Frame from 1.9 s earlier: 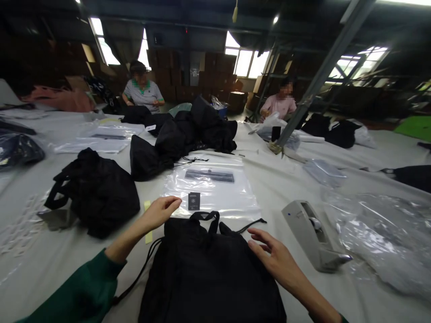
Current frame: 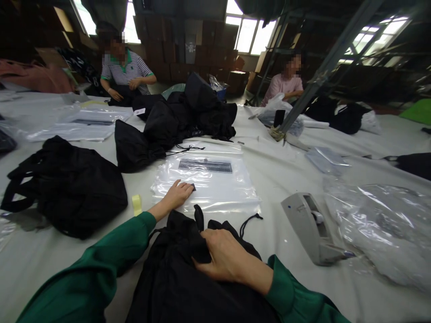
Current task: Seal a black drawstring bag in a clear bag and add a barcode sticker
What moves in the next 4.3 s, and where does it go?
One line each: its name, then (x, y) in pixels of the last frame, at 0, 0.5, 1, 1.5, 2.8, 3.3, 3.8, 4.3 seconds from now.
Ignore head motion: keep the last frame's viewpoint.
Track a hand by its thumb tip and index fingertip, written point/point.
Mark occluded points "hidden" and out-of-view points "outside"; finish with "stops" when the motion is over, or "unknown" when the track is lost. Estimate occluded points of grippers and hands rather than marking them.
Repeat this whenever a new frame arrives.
black drawstring bag: (195, 280) (198, 286) (205, 292) (204, 297) outside outside (208, 305) (207, 297)
small black hang tag: (191, 188) (190, 196) (190, 205) (189, 189) hidden hidden hidden hidden
left hand: (190, 192)/(195, 190) (202, 220)/(199, 224) (189, 200)/(191, 198) (191, 204)/(197, 199) (203, 244)/(200, 245) (193, 251)/(202, 241) (188, 213)/(185, 222) (185, 213)/(182, 222)
right hand: (196, 256)/(203, 252) (198, 282)/(200, 260) (214, 237)/(212, 244) (201, 227)/(195, 225) (207, 293)/(208, 291) (202, 295)/(204, 297) (206, 243)/(205, 244) (240, 238)/(236, 233)

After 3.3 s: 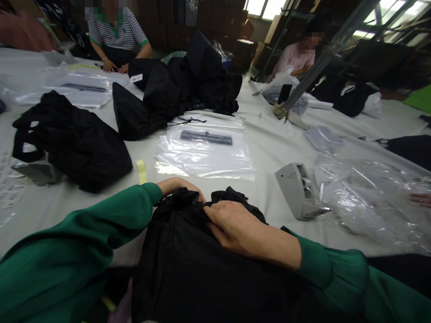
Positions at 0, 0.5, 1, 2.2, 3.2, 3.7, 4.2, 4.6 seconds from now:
black drawstring bag: (209, 265) (209, 241) (210, 235) (212, 226) (217, 197) (211, 196) (205, 194) (214, 227)
left hand: (199, 202)/(206, 196) (194, 174)/(190, 183) (191, 174)/(188, 183) (215, 182)/(212, 185) (217, 183)/(215, 177) unknown
right hand: (210, 224)/(211, 226) (210, 198)/(208, 199) (240, 194)/(236, 193) (234, 178)/(231, 175) (239, 171)/(238, 177) unknown

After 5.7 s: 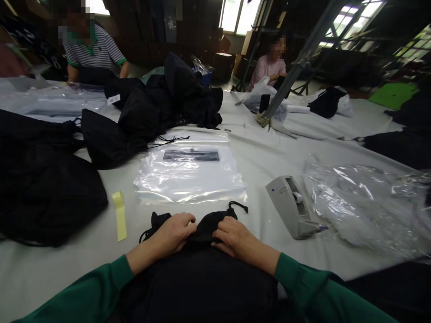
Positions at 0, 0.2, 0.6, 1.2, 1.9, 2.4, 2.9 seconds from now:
black drawstring bag: (205, 278) (206, 277) (199, 266) (199, 251) hidden hidden (201, 235)
clear plastic bag with printed panel: (191, 170) (191, 170) (191, 170) (191, 170) (195, 171) (199, 167) (196, 164)
left hand: (184, 237)/(192, 238) (186, 236)/(193, 239) (195, 214)/(189, 213) (197, 223)/(196, 223) (178, 190)/(179, 181) unknown
right hand: (214, 244)/(213, 238) (207, 239)/(203, 210) (204, 213)/(210, 212) (203, 222)/(208, 227) (212, 190)/(213, 187) (212, 179)/(212, 182) (205, 176)/(208, 176)

